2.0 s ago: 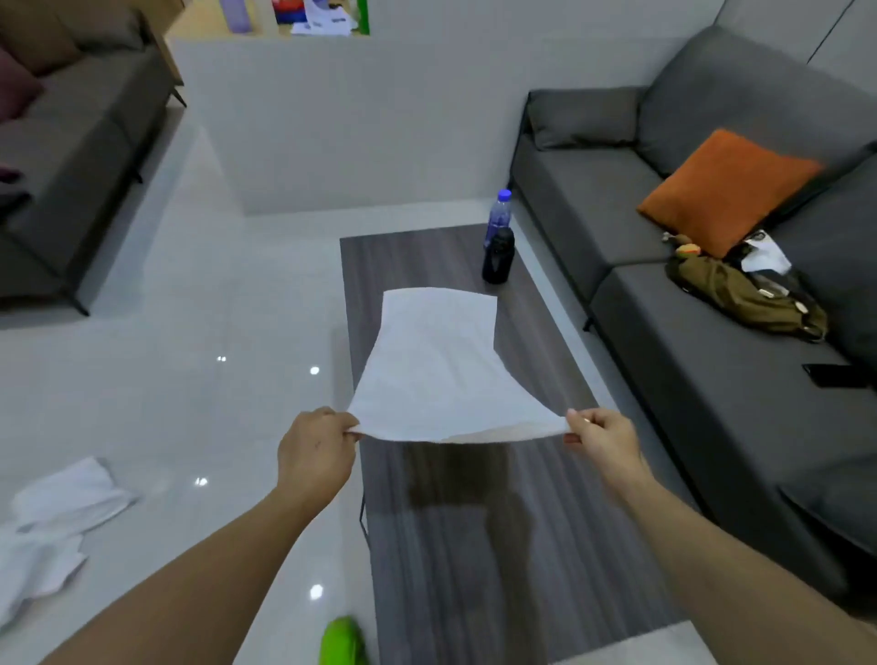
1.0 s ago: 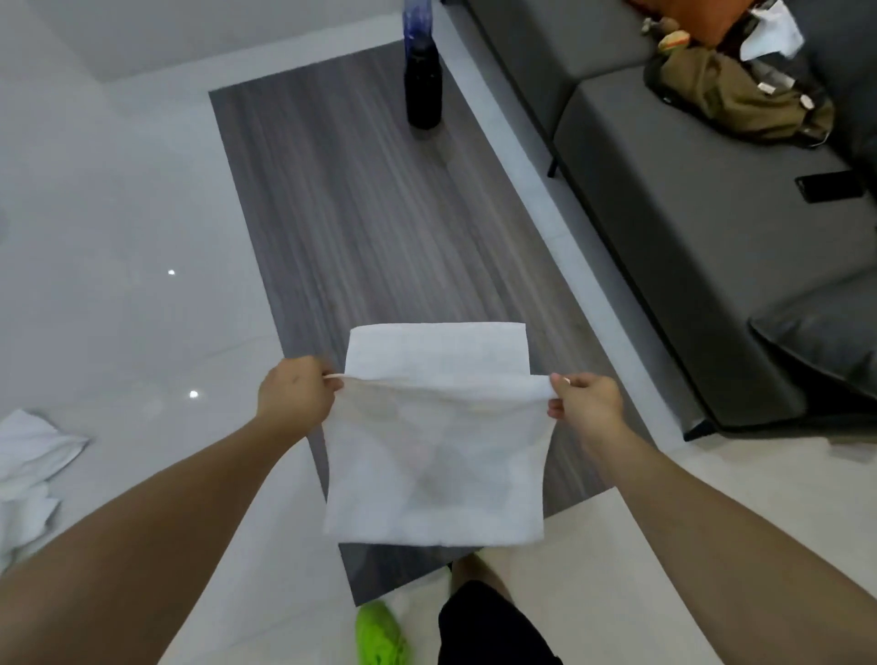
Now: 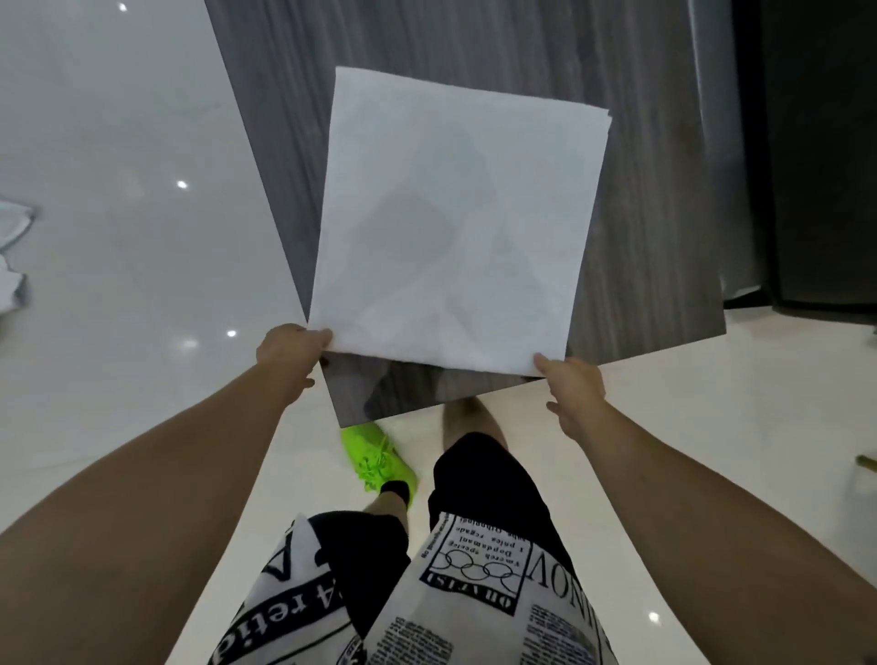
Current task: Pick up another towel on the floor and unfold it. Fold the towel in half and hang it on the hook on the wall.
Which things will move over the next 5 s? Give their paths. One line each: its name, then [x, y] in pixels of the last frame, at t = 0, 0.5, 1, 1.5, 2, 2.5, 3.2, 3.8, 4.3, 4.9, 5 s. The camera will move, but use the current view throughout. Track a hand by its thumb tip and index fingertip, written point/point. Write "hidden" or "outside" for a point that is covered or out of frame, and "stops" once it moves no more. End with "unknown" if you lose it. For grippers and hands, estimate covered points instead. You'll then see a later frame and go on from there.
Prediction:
white towel: [455, 226] [391, 307] outside hidden hidden hidden hidden outside outside outside outside
left hand: [328, 334]/[320, 343] [162, 331]/[155, 333] unknown
right hand: [536, 355]/[544, 363] [565, 374]/[567, 382] unknown

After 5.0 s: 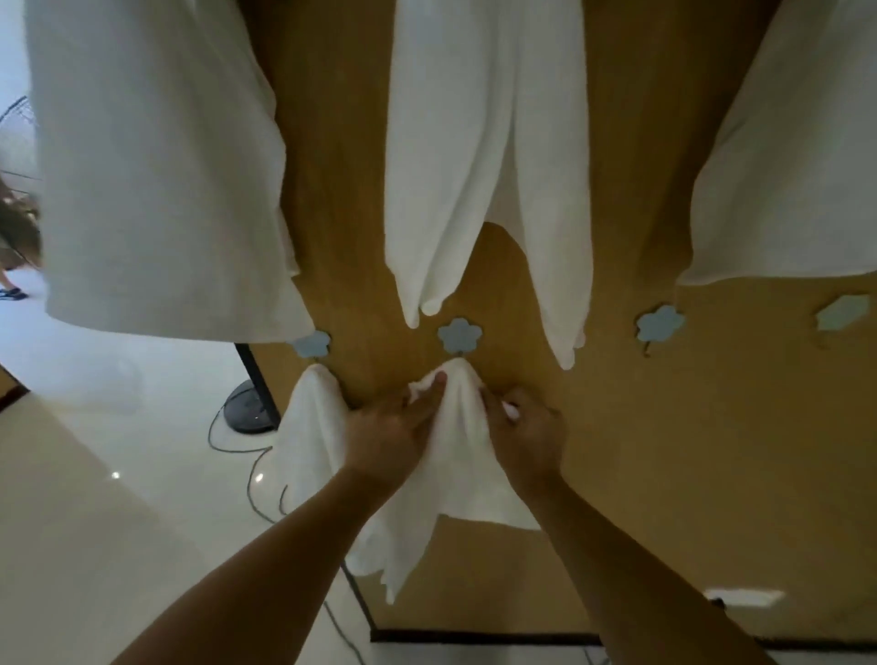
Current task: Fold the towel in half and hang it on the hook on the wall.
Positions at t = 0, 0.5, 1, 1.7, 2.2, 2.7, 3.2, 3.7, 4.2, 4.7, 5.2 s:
white towel: [455, 459] [441, 483] [380, 497] outside hidden hidden hidden hidden hidden hidden hidden
left hand: [429, 404]/[437, 373] [444, 422]/[438, 402] [410, 441]/[434, 409] unknown
right hand: [492, 390]/[501, 419] [489, 404]/[478, 402] [441, 449]/[490, 433] unknown

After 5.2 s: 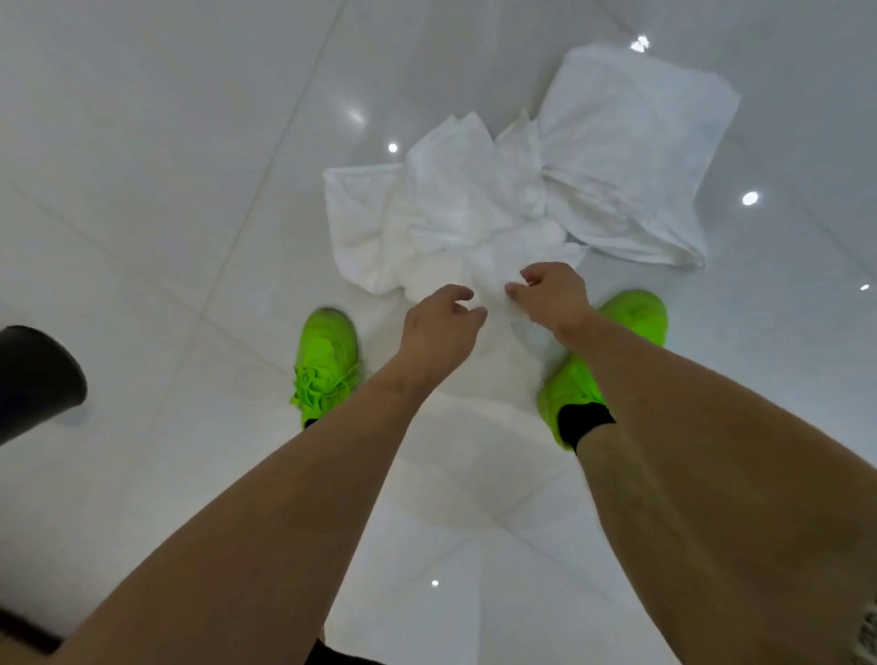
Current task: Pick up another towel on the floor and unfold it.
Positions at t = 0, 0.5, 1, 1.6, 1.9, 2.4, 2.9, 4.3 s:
white towel: [473, 222] [458, 331] hidden hidden hidden hidden hidden hidden
left hand: [481, 307]/[473, 296] [421, 220]/[428, 120] unknown
right hand: [509, 290]/[526, 300] [463, 222]/[570, 220] unknown

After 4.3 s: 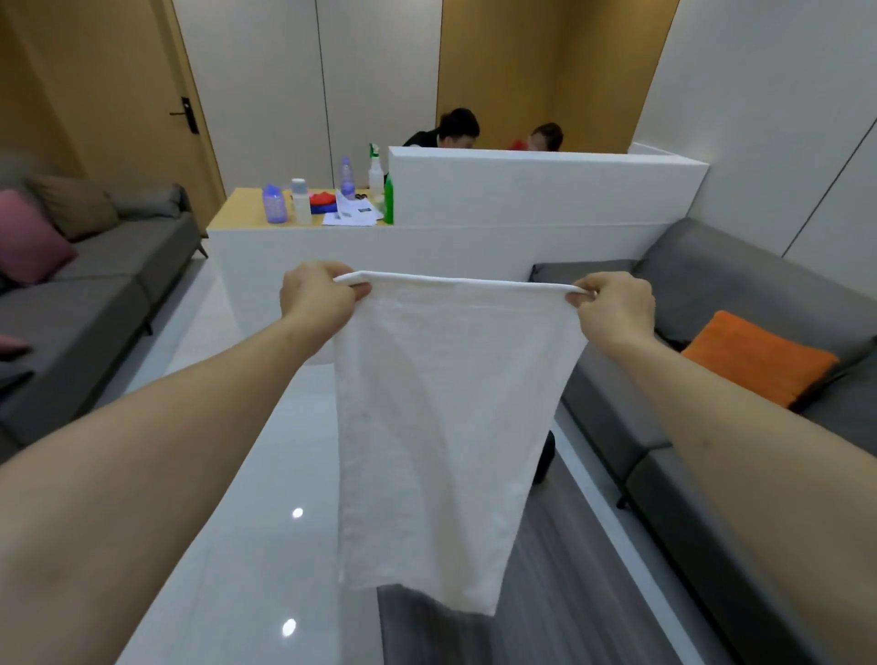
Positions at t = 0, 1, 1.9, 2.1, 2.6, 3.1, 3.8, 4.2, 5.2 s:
white towel: [445, 425] outside outside outside outside outside hidden hidden hidden
left hand: [365, 281]/[364, 285] outside outside outside outside outside unknown
right hand: [577, 292]/[571, 291] outside outside outside outside outside outside unknown

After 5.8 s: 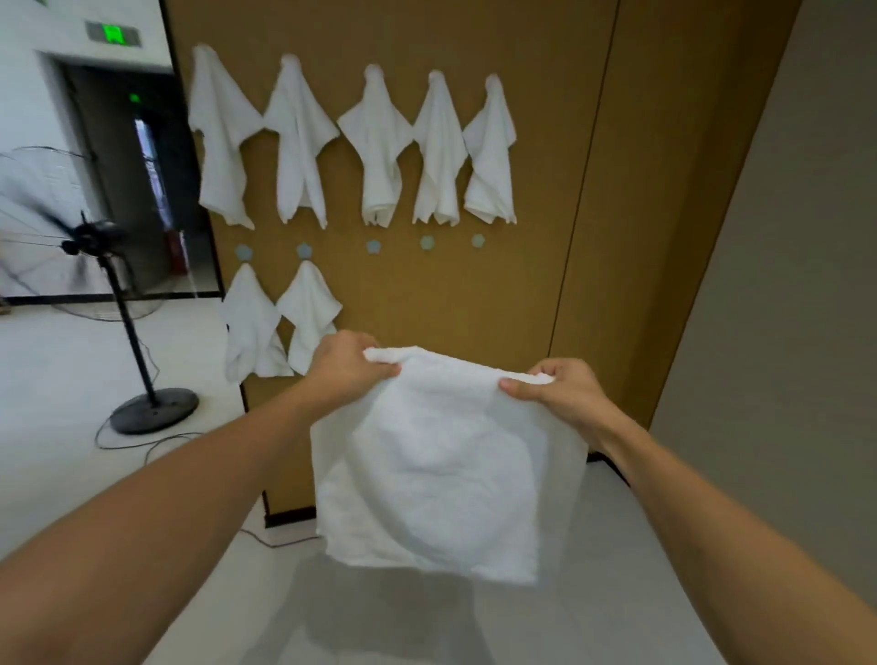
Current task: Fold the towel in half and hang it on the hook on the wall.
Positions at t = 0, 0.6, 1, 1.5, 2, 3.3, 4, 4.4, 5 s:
white towel: [445, 466] [401, 318] [374, 285] [372, 267] [375, 284] [359, 282] hidden hidden hidden
left hand: [401, 364]/[383, 366] [359, 261]/[345, 263] [334, 270]/[351, 263] [349, 248]/[356, 245] [362, 274]/[366, 274] [488, 322]/[500, 319] outside unknown
right hand: [499, 383]/[526, 396] [435, 277]/[451, 275] [414, 278]/[399, 267] [405, 261]/[395, 252] [375, 277]/[370, 284] [507, 350]/[526, 338] outside unknown

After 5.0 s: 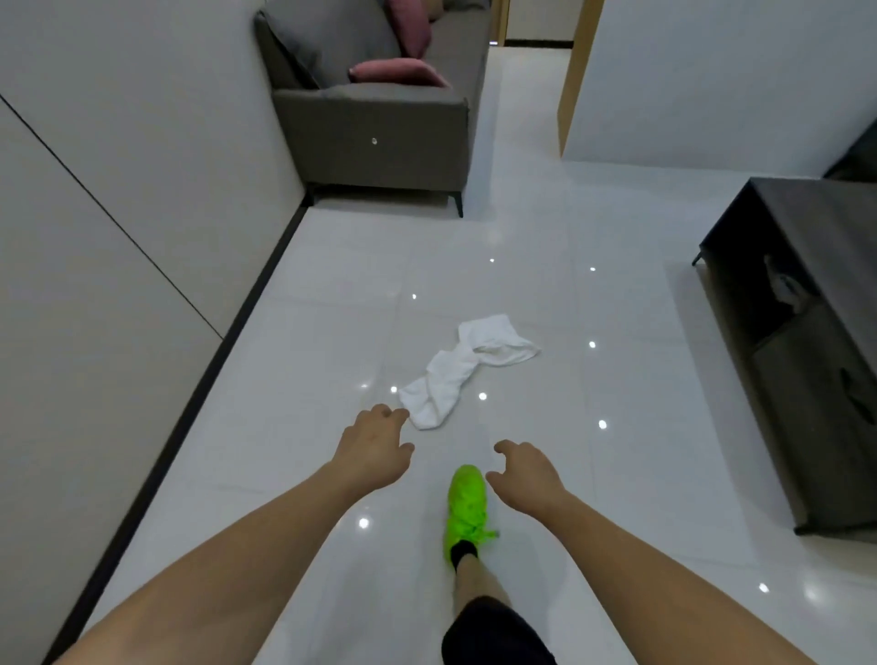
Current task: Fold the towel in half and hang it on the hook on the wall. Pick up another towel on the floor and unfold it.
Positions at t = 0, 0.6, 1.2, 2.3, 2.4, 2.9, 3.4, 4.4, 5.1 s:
white towel: [437, 388] [437, 388] [442, 381] [592, 243] [643, 256] [864, 373] outside outside outside
left hand: [411, 442]/[403, 412] [409, 338]/[405, 331] [395, 389]/[394, 387] [600, 213]/[610, 209] [656, 205]/[670, 196] outside outside unknown
right hand: [490, 474]/[499, 446] [452, 362]/[457, 362] [431, 405]/[448, 402] [653, 207]/[674, 220] [708, 208]/[737, 226] outside outside unknown

